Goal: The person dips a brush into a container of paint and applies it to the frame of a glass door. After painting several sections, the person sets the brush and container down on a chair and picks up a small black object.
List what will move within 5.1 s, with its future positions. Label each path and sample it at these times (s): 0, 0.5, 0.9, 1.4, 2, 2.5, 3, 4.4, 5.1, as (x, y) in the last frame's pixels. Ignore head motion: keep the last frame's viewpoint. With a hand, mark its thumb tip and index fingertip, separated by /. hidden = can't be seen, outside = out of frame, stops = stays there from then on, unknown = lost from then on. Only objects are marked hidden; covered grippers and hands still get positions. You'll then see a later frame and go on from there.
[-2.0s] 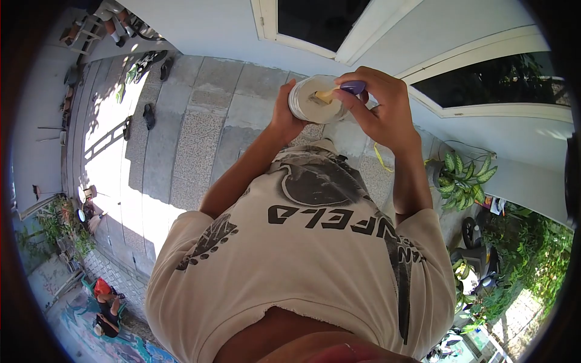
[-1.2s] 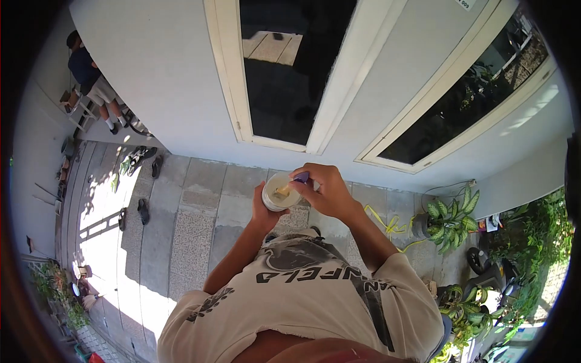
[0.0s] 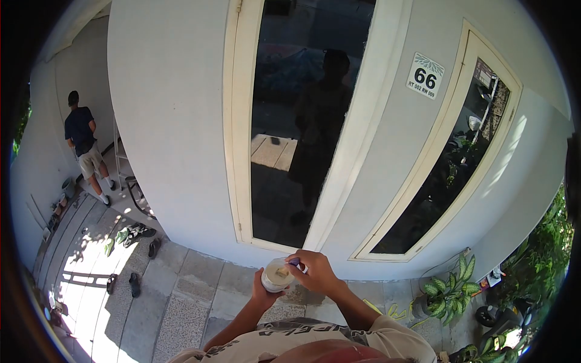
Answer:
clear plastic paint container: (277, 276) (277, 275) (276, 275) (279, 273) (293, 264) (308, 234) (308, 217) (297, 213) (297, 212)
paintbrush with purple-tipped handle: (287, 268) (288, 266) (287, 268) (291, 266) (311, 249) (404, 75) hidden hidden hidden
left hand: (262, 268)/(281, 268) (261, 268)/(281, 268) (261, 267)/(280, 268) (263, 266)/(283, 266) (278, 258)/(298, 260) (293, 230)/(312, 231) (294, 214)/(312, 214) (283, 210)/(301, 210) (284, 208)/(301, 208)
right hand: (288, 266)/(290, 261) (288, 266)/(288, 261) (288, 266)/(288, 261) (293, 263)/(293, 259) (321, 237)/(320, 239) (425, 78)/(420, 77) outside outside outside

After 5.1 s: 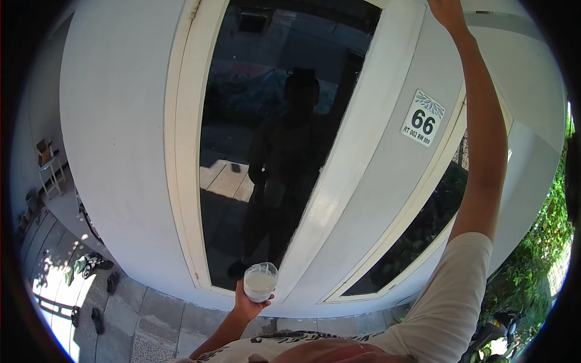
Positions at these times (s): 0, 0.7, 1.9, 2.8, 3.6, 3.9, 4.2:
clear plastic paint container: (260, 282) (262, 281) (273, 283) (273, 285) (268, 283) stops
paintbrush with purple-tipped handle: hidden hidden hidden hidden (397, 49) (400, 22) (396, 28)
left hand: (243, 279)/(264, 278) (245, 276)/(266, 276) (256, 280)/(278, 279) (257, 282)/(278, 282) (250, 280)/(274, 280) stops
right hand: outside outside outside (413, 27)/(413, 20) (400, 49)/(397, 41) (412, 7)/(414, 7) (405, 26)/(408, 23)

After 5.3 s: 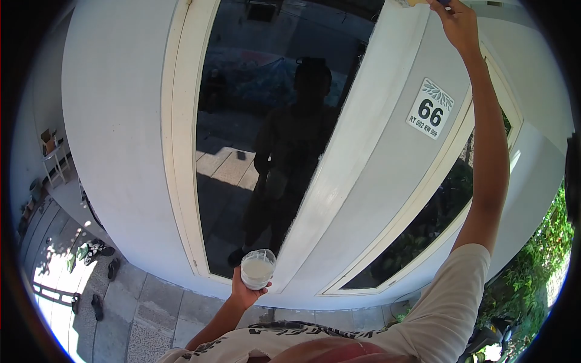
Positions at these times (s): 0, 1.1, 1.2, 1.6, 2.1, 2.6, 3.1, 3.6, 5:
clear plastic paint container: (258, 270) (261, 269) (261, 270) (267, 271) (266, 273) (270, 278) (281, 277) (296, 288) (292, 287)
paintbrush with purple-tipped handle: (420, 2) hidden hidden (409, 39) (382, 111) (373, 166) (359, 224) (317, 282) (313, 278)
left hand: (239, 264)/(262, 265) (245, 265)/(267, 266) (245, 265)/(267, 266) (248, 265)/(273, 268) (251, 269)/(272, 270) (248, 271)/(276, 274) (260, 271)/(284, 272) (273, 277)/(295, 277) (266, 280)/(287, 277)
right hand: outside outside outside (419, 33)/(416, 27) (385, 121)/(387, 114) (404, 57)/(410, 50) (376, 216)/(375, 209) (319, 282)/(321, 276) (320, 271)/(320, 266)

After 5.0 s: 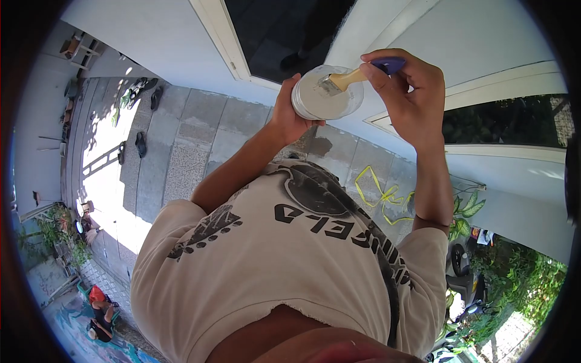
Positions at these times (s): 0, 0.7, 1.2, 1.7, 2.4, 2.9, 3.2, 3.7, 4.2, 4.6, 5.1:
clear plastic paint container: (327, 93) (329, 89) (323, 84) (328, 69) (317, 54) (313, 56) (312, 56) (303, 57) (299, 58) (304, 59) (307, 59)
paintbrush with purple-tipped handle: (350, 78) (346, 75) (362, 61) hidden hidden hidden hidden hidden hidden hidden hidden
left hand: (292, 75)/(324, 79) (296, 70)/(327, 75) (295, 67)/(329, 73) (302, 57)/(335, 66) (294, 46)/(325, 53) (289, 47)/(322, 55) (289, 49)/(321, 56) (282, 50)/(312, 55) (273, 51)/(308, 55) (283, 51)/(313, 57) (281, 51)/(317, 59)
right hand: (367, 68)/(370, 63) (355, 68)/(359, 62) (379, 50)/(377, 48) unknown

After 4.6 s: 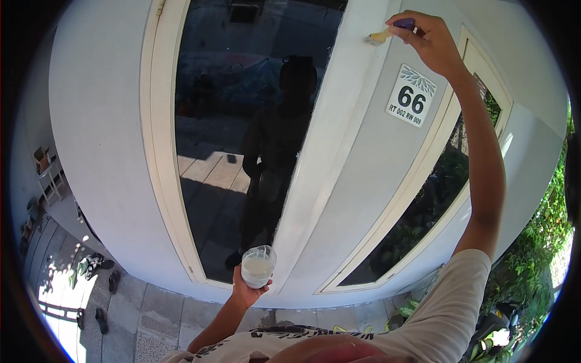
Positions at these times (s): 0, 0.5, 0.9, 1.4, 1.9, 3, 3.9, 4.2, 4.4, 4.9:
paintbrush with purple-tipped handle: (388, 33) (394, 20) (398, 11) (401, 17) hidden (359, 68) (377, 50) (371, 78) (365, 100) (366, 85)
right hand: (395, 31)/(390, 24) outside (417, 0)/(416, 1) (414, 8)/(412, 9) outside (363, 68)/(361, 62) (387, 42)/(384, 38) (398, 18)/(401, 13) (370, 109)/(369, 102) (393, 12)/(394, 7)

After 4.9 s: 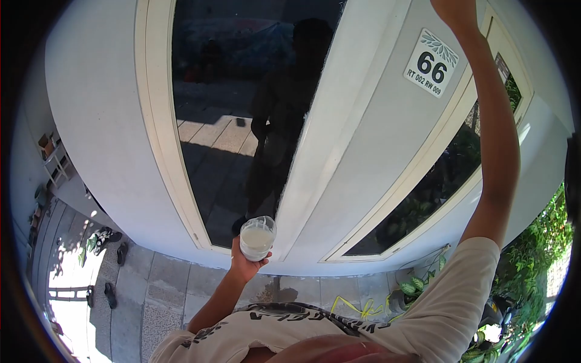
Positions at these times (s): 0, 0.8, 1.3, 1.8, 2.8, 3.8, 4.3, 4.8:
clear plastic paint container: (258, 239) (259, 242) (270, 243) (285, 246) (323, 264) (350, 271) (338, 265) (334, 261)
paintbrush with purple-tipped handle: (384, 41) (384, 15) (363, 164) (372, 218) (362, 264) (374, 265) (360, 260) (353, 256)
left hand: (240, 235)/(261, 235) (240, 239)/(261, 238) (249, 240)/(270, 240) (265, 241)/(285, 243) (302, 253)/(320, 261) (333, 261)/(350, 264) (323, 254)/(341, 259) (318, 251)/(337, 256)
right hand: outside (380, 17)/(382, 8) (372, 182)/(378, 169) (395, 231)/(387, 223) (382, 277)/(383, 269) (378, 260)/(380, 255) (364, 255)/(367, 251) (357, 252)/(359, 249)

